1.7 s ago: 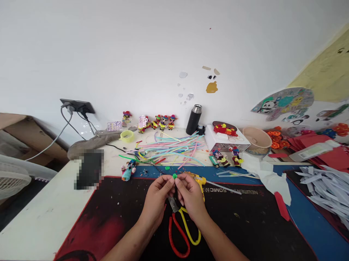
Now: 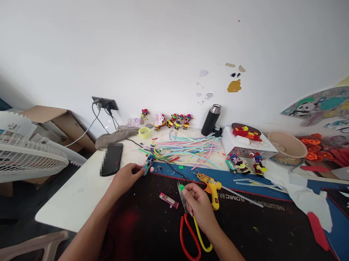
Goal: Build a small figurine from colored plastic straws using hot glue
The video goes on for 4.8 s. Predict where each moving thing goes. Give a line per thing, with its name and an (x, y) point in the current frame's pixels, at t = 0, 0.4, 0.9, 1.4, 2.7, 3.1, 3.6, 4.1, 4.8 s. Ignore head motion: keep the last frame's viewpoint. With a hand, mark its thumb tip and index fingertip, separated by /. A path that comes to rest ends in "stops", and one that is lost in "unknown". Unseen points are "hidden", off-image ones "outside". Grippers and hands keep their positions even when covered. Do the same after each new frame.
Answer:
teal straw figurine with blue and red head: (148, 165) (144, 162) (172, 147) (173, 148) (177, 152) stops
small green plastic piece: (182, 187) (181, 188) (180, 173) (175, 164) (178, 164) stops
left hand: (146, 169)/(142, 172) (142, 168)/(140, 170) (171, 154)/(166, 153) (174, 155)/(172, 151) (177, 160)/(174, 155) stops
right hand: (182, 187)/(184, 193) (182, 188)/(183, 194) (180, 173)/(183, 179) (174, 164)/(177, 169) (178, 163)/(179, 168) (178, 163)/(179, 168) (180, 163)/(180, 167) stops

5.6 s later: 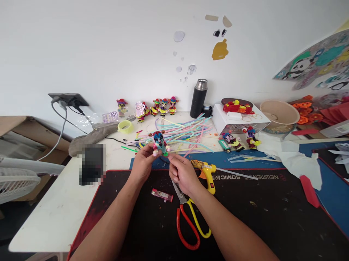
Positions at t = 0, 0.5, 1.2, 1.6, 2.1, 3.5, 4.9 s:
teal straw figurine with blue and red head: (159, 144) (159, 144) (163, 145) (163, 146) (163, 146) (162, 147) (144, 154)
small green plastic piece: (166, 154) (166, 155) (167, 156) (168, 157) (167, 158) (168, 157) (145, 165)
left hand: (162, 151)/(159, 146) (162, 151)/(159, 146) (165, 154)/(161, 149) (165, 155)/(161, 149) (166, 156)/(162, 150) (166, 156)/(160, 150) (144, 157)/(139, 154)
right hand: (168, 156)/(168, 161) (168, 156)/(169, 161) (168, 155)/(170, 159) (168, 155)/(170, 158) (168, 155)/(171, 159) (169, 154)/(170, 158) (221, 182)/(216, 185)

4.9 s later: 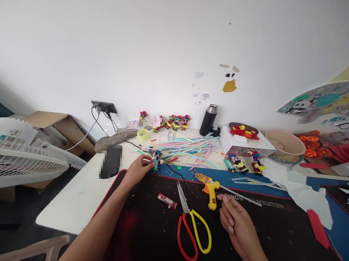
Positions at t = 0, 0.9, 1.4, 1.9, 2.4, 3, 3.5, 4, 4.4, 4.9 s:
small green plastic piece: (179, 167) hidden hidden hidden (220, 217) (196, 189) (185, 163) stops
yellow hot glue gun: (210, 187) (210, 187) (210, 187) (211, 186) (215, 185) (212, 180) (207, 172) (211, 175) (208, 178) (207, 179)
left hand: (156, 162)/(151, 160) (179, 167)/(180, 165) (178, 166)/(180, 167) (209, 208)/(212, 207) (217, 219)/(221, 218) (197, 189)/(194, 189) (187, 163)/(184, 163) (185, 164)/(182, 163) stops
right hand: (223, 196)/(219, 200) (222, 196)/(216, 200) (215, 196)/(212, 199) (214, 193)/(212, 198) (213, 191)/(212, 199) (205, 183)/(202, 186) (199, 177)/(196, 176) (206, 174)/(199, 178) (204, 175)/(196, 183) (200, 176)/(196, 189)

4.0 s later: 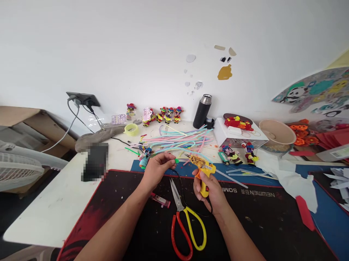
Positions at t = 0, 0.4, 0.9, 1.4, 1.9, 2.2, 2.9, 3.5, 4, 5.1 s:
yellow hot glue gun: (206, 170) (203, 174) (201, 175) stops
right hand: (200, 171)/(193, 174) (198, 171)/(190, 179) (193, 173)/(191, 186) (193, 173)/(192, 187) (192, 174)/(192, 190) stops

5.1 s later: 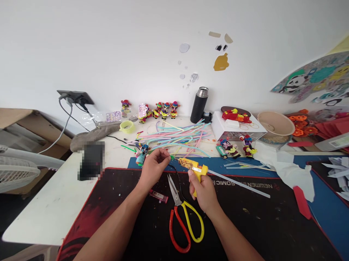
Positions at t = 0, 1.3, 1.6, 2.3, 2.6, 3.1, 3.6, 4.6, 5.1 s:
small green plastic piece: (172, 157) (173, 158) (172, 157) (169, 169) (167, 170) (166, 170) (173, 173) (171, 178) (171, 178)
yellow hot glue gun: (198, 172) (198, 172) (198, 171) (208, 173) (204, 173) stops
left hand: (172, 157)/(168, 157) (173, 158)/(170, 158) (172, 157)/(168, 157) (169, 168)/(168, 163) (168, 170)/(167, 167) (166, 171)/(165, 167) (173, 175)/(172, 173) (131, 158)/(130, 158) (143, 158)/(139, 163)
right hand: (189, 169)/(191, 185) (189, 169)/(192, 187) (190, 168)/(189, 182) (203, 168)/(197, 177) (199, 170)/(197, 183) (208, 173)/(208, 182) (175, 177)/(176, 177) (171, 179)/(175, 183) (170, 179)/(174, 185)

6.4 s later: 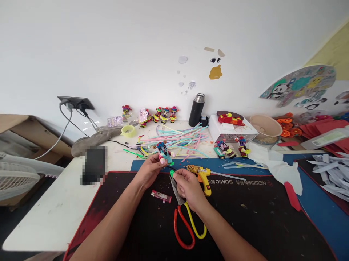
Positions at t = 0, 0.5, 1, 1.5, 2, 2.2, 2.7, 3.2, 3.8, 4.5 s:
small green plastic piece: (172, 173) (167, 170) (167, 169) (169, 168) (171, 169) (171, 169) (169, 166) hidden hidden hidden
left hand: (168, 161)/(166, 157) (167, 162)/(163, 159) (169, 164)/(167, 158) (171, 166)/(167, 158) (172, 167)/(168, 159) (171, 166)/(168, 159) (170, 163)/(165, 157) (170, 163)/(163, 156) (169, 161)/(161, 152) (171, 164)/(163, 156)
right hand: (172, 173)/(176, 178) (166, 169)/(170, 174) (167, 168)/(170, 172) (169, 167)/(172, 171) (169, 167)/(173, 172) (169, 167)/(172, 172) (172, 166)/(171, 172) (170, 167)/(171, 174) (171, 167)/(171, 174) (174, 163)/(174, 171)

